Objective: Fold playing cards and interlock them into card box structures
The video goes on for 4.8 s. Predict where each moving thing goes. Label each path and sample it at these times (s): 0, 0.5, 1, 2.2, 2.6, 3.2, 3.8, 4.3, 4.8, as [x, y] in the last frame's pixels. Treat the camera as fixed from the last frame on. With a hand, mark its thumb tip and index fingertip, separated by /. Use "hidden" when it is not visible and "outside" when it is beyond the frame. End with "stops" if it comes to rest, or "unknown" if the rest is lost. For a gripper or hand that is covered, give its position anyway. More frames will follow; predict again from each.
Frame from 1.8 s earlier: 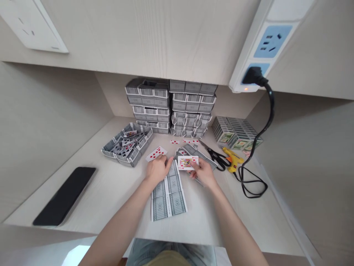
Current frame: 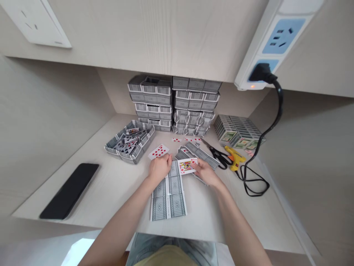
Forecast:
gray panel of interlocked cards: [168, 192] [169, 193] [169, 194] [168, 189] [168, 189] [166, 194] [165, 182] stops
jack of diamonds card: [188, 166] [185, 167] [184, 168] [184, 167] [184, 167] [184, 171] [172, 154] [171, 154] [174, 159]
ten of diamonds card: [159, 151] [159, 151] [159, 151] [174, 151] [190, 159] [198, 155] [184, 164] [183, 164] [184, 170]
left hand: [171, 157]/[168, 161] [173, 158]/[169, 162] [173, 158]/[169, 163] [174, 158]/[173, 147] [177, 159]/[175, 157] [180, 162]/[172, 165] [165, 150]/[160, 158] [164, 150]/[159, 157] [168, 153]/[162, 160]
right hand: [190, 164]/[188, 164] [186, 165]/[184, 166] [182, 167]/[182, 169] [189, 159]/[187, 162] [194, 157]/[195, 161] [201, 154]/[202, 156] [187, 161]/[188, 166] [186, 164]/[188, 168] [187, 169]/[188, 172]

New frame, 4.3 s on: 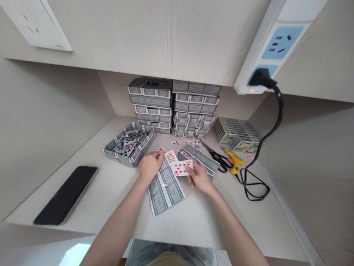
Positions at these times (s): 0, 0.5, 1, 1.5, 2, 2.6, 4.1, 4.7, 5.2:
gray panel of interlocked cards: [164, 185] [164, 188] [163, 188] [163, 189] [163, 189] [163, 186] [172, 166] stops
jack of diamonds card: [171, 157] [174, 162] [174, 162] [175, 162] [175, 162] [174, 160] [193, 153] stops
ten of diamonds card: [183, 168] [184, 174] [185, 174] [183, 175] [183, 176] [182, 173] [195, 169] stops
left hand: [164, 153]/[159, 160] [168, 156]/[162, 163] [168, 155]/[162, 163] [168, 155]/[163, 162] [169, 155]/[163, 162] [162, 151]/[161, 155] [174, 166]/[173, 162] stops
right hand: [186, 167]/[187, 171] [187, 172]/[188, 175] [186, 172]/[188, 175] [183, 174]/[184, 176] [184, 173]/[187, 177] [183, 171]/[183, 175] [192, 169]/[191, 171] stops

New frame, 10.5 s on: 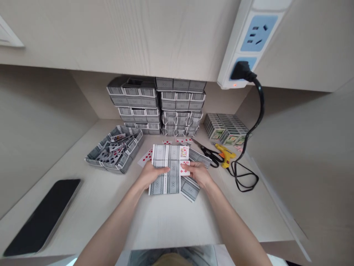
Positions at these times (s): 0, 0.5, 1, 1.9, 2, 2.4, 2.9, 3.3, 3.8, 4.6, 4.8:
gray panel of interlocked cards: [165, 169] [167, 170] [166, 169] [178, 154] [180, 154] [178, 154] [170, 169] [170, 178] [177, 160] [159, 153] [158, 152]
jack of diamonds card: [184, 152] [187, 155] [186, 152] [200, 147] [201, 147] [198, 148] [187, 148] [181, 151] [195, 145] [172, 132] [171, 130]
ten of diamonds card: [185, 168] [187, 168] [186, 167] [196, 158] [198, 159] [196, 160] [189, 163] [187, 165] [196, 159] [177, 145] [176, 144]
nine of diamonds card: [145, 157] [145, 157] [145, 157] [152, 155] [151, 156] [152, 153] hidden hidden hidden [192, 151] [192, 151]
left hand: [170, 170]/[167, 161] [172, 170]/[169, 162] [171, 168]/[169, 161] [155, 156]/[154, 154] [155, 159]/[151, 150] [153, 159]/[149, 149] [164, 170]/[170, 167] [167, 172]/[170, 165] [176, 170]/[176, 167] [163, 160]/[162, 154] [162, 160]/[161, 154]
right hand: [182, 166]/[181, 166] [179, 170]/[180, 168] [181, 167]/[178, 164] [192, 158]/[192, 154] [194, 157]/[194, 153] [193, 158]/[193, 153] [186, 163]/[184, 158] [184, 166]/[181, 162] [192, 158]/[192, 153] [194, 157]/[196, 155] [194, 157]/[196, 156]

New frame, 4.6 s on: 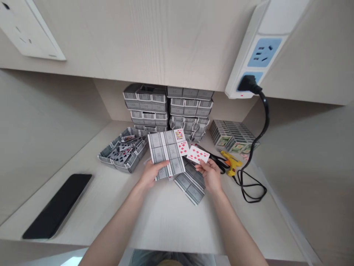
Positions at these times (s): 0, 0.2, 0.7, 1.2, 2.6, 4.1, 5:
jack of diamonds card: [179, 135] [178, 134] [179, 135] [178, 137] [181, 137] [184, 138] [185, 139]
nine of diamonds card: [198, 155] [198, 155] [192, 159] [188, 165] [190, 166] stops
left hand: [170, 162]/[168, 156] [168, 161]/[167, 156] [169, 162]/[167, 156] [165, 161]/[163, 156] [169, 169]/[168, 160] [171, 168]/[169, 160] [175, 168]/[171, 158]
right hand: [199, 161]/[202, 160] [199, 162]/[201, 160] [194, 164]/[195, 162] [190, 170]/[192, 169] [193, 165]/[193, 167] [189, 166]/[189, 169] [187, 168]/[187, 169]

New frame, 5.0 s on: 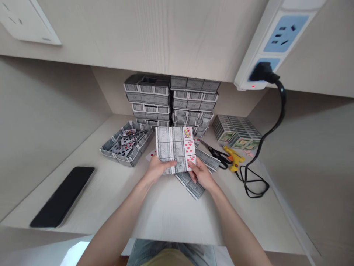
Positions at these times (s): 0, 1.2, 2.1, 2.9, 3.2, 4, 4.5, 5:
gray panel of interlocked cards: [171, 150] [168, 148] [170, 148] [192, 142] [196, 141] [181, 157] [165, 149] [165, 150]
jack of diamonds card: [188, 133] [186, 130] [187, 130] [208, 123] [211, 125] [186, 130] [161, 126] [162, 129]
ten of diamonds card: [190, 147] [188, 145] [190, 145] [212, 138] [213, 139] [197, 141] [174, 130] [173, 132]
nine of diamonds card: [191, 163] [190, 161] [193, 160] [216, 154] [215, 154] [208, 153] [187, 135] [186, 135]
eight of diamonds card: [151, 154] [151, 154] [151, 154] [160, 151] [160, 145] [183, 150] [199, 153] [200, 152]
left hand: [177, 162]/[173, 152] [173, 160]/[169, 150] [175, 160]/[173, 151] [163, 157]/[159, 146] [155, 144]/[162, 142] [172, 163]/[179, 159] [165, 150]/[164, 144] [164, 151]/[164, 145]
right hand: [189, 162]/[189, 164] [191, 161]/[189, 163] [192, 161]/[191, 163] [200, 157]/[202, 153] [202, 155]/[200, 151] [197, 162]/[196, 153] [203, 155]/[209, 146] [203, 155]/[207, 154]

